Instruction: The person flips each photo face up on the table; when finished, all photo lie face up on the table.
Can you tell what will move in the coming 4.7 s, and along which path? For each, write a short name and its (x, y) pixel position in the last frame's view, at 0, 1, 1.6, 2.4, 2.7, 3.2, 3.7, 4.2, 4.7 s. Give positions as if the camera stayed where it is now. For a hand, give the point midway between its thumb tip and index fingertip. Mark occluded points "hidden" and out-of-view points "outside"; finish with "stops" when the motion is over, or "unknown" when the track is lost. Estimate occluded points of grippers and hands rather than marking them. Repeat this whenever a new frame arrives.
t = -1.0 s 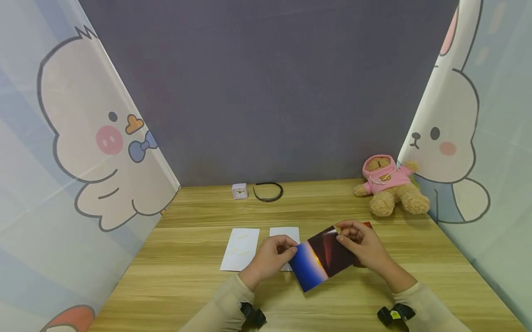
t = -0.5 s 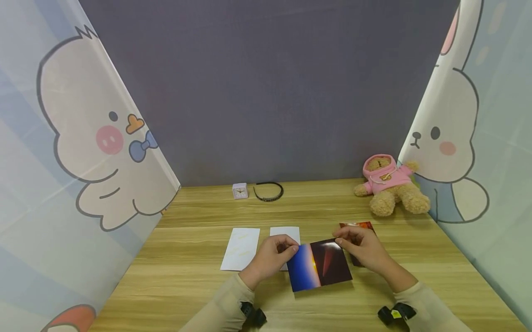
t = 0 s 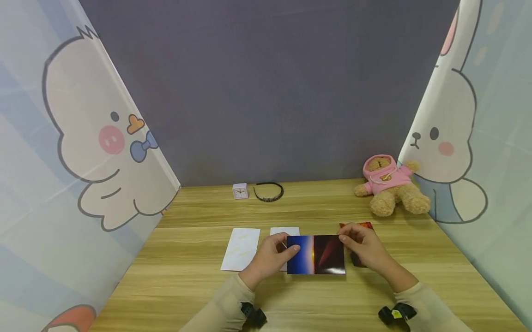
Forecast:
sunset photo: (316, 255) (311, 238) (312, 243) (311, 252) (312, 251) (313, 247) (316, 240) (317, 236) (317, 236)
right hand: (343, 241) (345, 238) (341, 242) (335, 259) (336, 262) (337, 261) stops

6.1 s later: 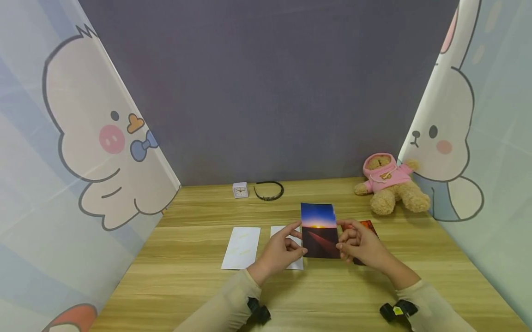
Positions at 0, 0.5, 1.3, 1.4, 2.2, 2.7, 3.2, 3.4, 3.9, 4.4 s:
sunset photo: (320, 231) (323, 232) (326, 240) stops
left hand: (306, 239) (311, 240) (313, 248) (313, 248) (313, 252) (313, 253) (314, 254) (313, 253) (313, 251) (299, 246)
right hand: (340, 238) (343, 238) (344, 243) (344, 244) (343, 249) (344, 251) (344, 252) (345, 251) (343, 250) (340, 245)

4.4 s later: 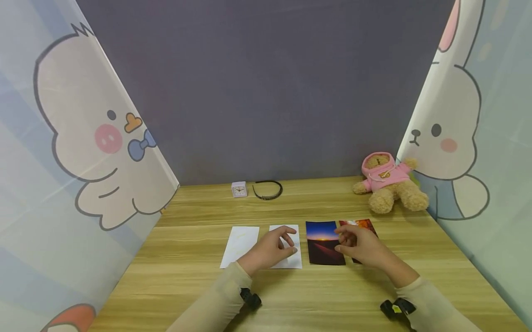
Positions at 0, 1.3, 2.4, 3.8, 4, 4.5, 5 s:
left hand: (297, 246) (276, 250) (276, 260) (277, 265) (277, 265) (277, 265) (279, 258)
right hand: (338, 244) (296, 244) (291, 260) stops

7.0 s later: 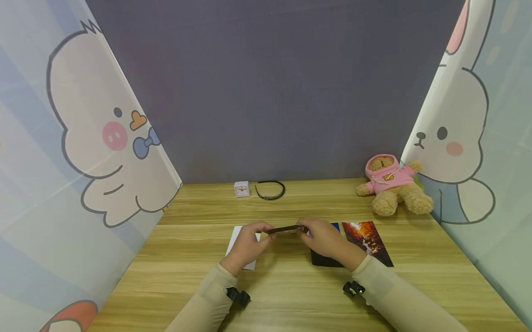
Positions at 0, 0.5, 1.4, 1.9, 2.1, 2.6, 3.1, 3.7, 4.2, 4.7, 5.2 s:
right hand: (296, 237) (296, 234) (300, 231) (301, 228) (301, 228) (301, 227) (302, 226) (300, 223) (300, 225) (300, 225) (306, 221)

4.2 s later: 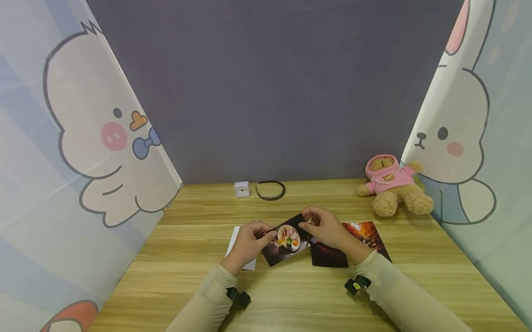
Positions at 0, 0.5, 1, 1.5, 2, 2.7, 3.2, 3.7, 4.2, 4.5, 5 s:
ramen photo with white back: (286, 240) (286, 240) (284, 232) (286, 225) (285, 224) (281, 228) (281, 230) (280, 230) (280, 226) (280, 222) (286, 216)
left hand: (276, 239) (276, 239) (274, 234) (272, 231) (271, 232) (269, 231) (267, 231) (267, 230) (269, 230) (266, 234) (271, 232)
right hand: (300, 225) (300, 225) (306, 221) (309, 218) (307, 219) (303, 224) (301, 227) (300, 228) (300, 227) (302, 226) (307, 227)

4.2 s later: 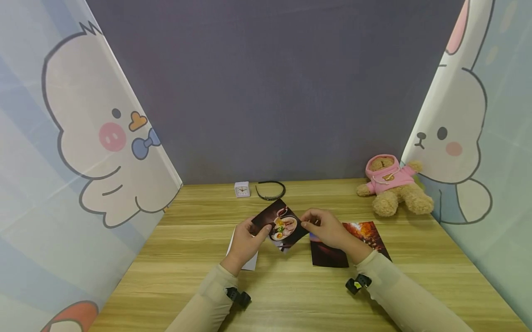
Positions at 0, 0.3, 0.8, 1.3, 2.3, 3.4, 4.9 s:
ramen photo with white back: (280, 226) (280, 223) (286, 217) (289, 217) (290, 218) (291, 222) (290, 241)
left hand: (269, 231) (266, 235) (271, 232) (275, 236) (273, 237) (274, 234) (273, 252)
right hand: (300, 227) (301, 226) (307, 227) (309, 233) (309, 235) (307, 233) (304, 253)

